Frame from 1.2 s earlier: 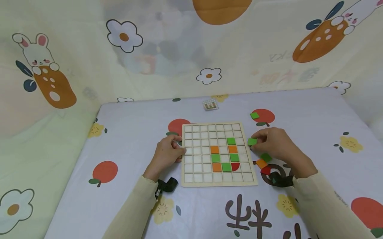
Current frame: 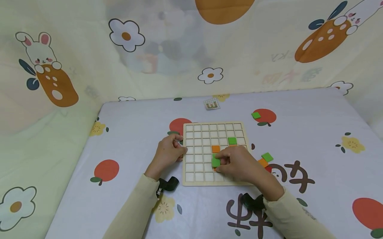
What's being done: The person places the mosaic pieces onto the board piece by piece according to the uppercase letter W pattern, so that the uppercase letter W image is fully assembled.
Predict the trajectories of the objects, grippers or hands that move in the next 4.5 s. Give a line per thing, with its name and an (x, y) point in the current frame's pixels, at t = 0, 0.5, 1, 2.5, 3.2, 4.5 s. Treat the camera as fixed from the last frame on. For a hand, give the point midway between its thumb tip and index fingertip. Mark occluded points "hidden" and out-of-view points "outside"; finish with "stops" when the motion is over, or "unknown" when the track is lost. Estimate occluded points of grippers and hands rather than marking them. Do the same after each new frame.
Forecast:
green square tile: (215, 162) (210, 166) stops
right hand: (221, 164) (215, 166) (214, 167) (213, 167) (232, 145) (262, 122)

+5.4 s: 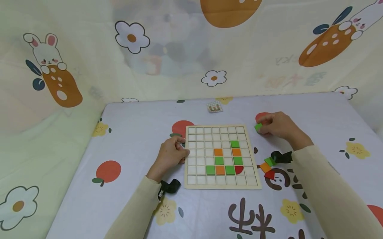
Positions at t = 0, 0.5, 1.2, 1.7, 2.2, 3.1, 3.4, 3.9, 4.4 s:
green square tile: (259, 127) (260, 129) (250, 133) (227, 139) (209, 142) (201, 144) stops
right hand: (261, 127) (264, 129) (253, 135) (232, 141) (216, 143) (207, 144) stops

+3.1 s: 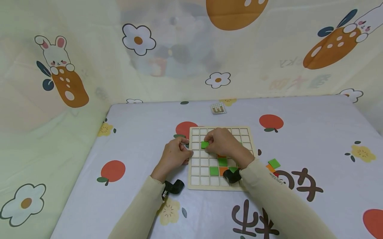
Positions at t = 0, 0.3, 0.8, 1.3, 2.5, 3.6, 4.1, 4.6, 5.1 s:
right hand: (211, 145) (210, 146) (210, 145) (210, 145) (272, 162) (269, 168) (270, 167) (270, 165) (267, 168)

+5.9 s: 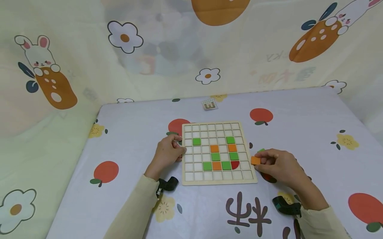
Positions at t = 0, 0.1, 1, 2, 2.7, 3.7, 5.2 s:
orange square tile: (256, 161) (256, 161) (255, 161) (254, 160) (221, 151) (199, 149) (197, 149)
right hand: (259, 162) (259, 162) (258, 162) (257, 161) (225, 152) (205, 150) (203, 149)

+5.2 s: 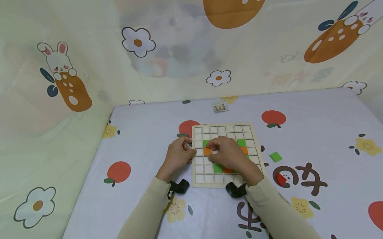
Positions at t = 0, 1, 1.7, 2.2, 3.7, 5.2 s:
green square tile: (275, 157) (275, 156) (275, 155) (272, 156) (269, 160) (248, 156)
right hand: (213, 152) (278, 150) (277, 157) (275, 156) (272, 161) (252, 156)

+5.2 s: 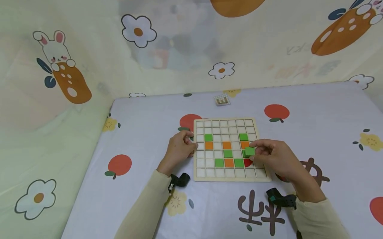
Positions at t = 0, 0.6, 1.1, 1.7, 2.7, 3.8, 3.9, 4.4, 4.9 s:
green square tile: (250, 151) (221, 151) (212, 152) (209, 153) stops
right hand: (254, 151) (226, 152) (217, 152) (215, 153) (215, 154) (225, 152) (231, 152) (271, 161) (286, 171)

